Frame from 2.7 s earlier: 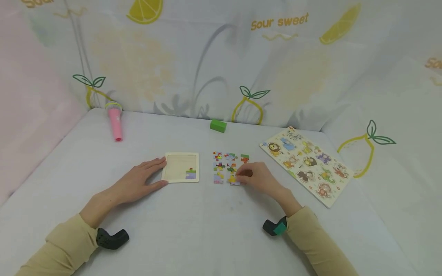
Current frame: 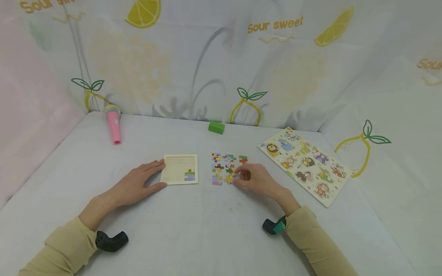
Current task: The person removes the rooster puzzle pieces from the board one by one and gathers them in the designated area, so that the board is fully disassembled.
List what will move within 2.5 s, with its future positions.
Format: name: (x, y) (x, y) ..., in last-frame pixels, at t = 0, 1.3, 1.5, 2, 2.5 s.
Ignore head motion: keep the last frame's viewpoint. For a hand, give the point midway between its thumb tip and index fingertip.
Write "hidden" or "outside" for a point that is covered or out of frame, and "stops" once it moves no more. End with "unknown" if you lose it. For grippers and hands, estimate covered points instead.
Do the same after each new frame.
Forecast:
right hand: (231, 180) (183, 177) stops

